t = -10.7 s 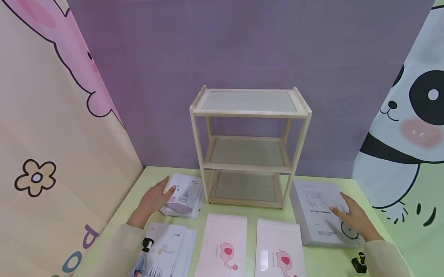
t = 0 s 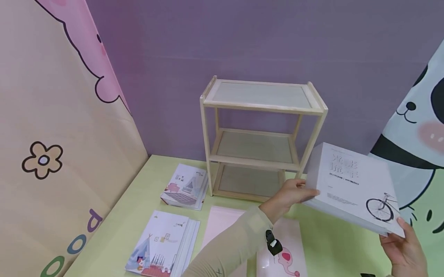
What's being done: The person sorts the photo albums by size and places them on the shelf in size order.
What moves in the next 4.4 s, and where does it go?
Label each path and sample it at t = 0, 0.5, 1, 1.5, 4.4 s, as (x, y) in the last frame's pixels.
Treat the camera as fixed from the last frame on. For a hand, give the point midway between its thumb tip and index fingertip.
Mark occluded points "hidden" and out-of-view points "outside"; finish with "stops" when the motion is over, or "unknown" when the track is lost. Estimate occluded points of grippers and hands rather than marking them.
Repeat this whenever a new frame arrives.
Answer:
large white bicycle photo album: (354, 187) (366, 182) (376, 175) (388, 172) (294, 90)
left hand: (307, 187) (312, 182) (316, 176) (320, 173) (243, 108)

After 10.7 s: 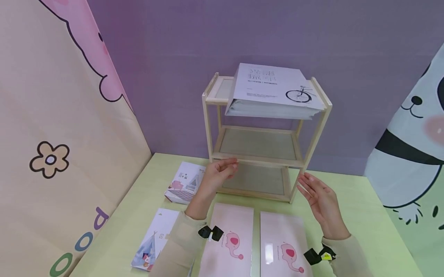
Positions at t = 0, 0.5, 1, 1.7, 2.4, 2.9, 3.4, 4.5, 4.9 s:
left hand: (230, 163) (230, 174) (234, 186) (241, 204) (246, 215) (249, 221) (253, 227) (257, 231) (259, 232)
right hand: (299, 175) (296, 189) (294, 200) (300, 216) (302, 227) (298, 230) (300, 235) (298, 245) (298, 246)

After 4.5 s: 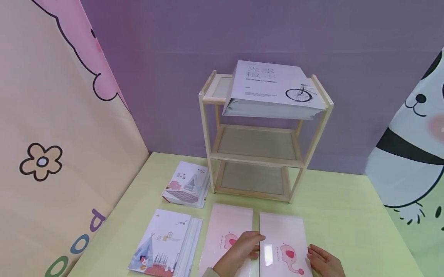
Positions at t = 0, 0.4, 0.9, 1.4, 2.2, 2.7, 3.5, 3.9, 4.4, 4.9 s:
pink elephant photo album: (284, 248) (284, 248) (285, 247) (284, 246) (285, 245) (284, 244) (282, 240) (281, 240) (278, 239) (277, 235)
left hand: (257, 233) (258, 234) (255, 232) (255, 235) (253, 235) (252, 234) (249, 230) (247, 227) (245, 224) (244, 222)
right hand: (298, 246) (298, 248) (298, 249) (298, 246) (297, 244) (296, 241) (294, 238) (293, 235) (291, 232) (292, 229)

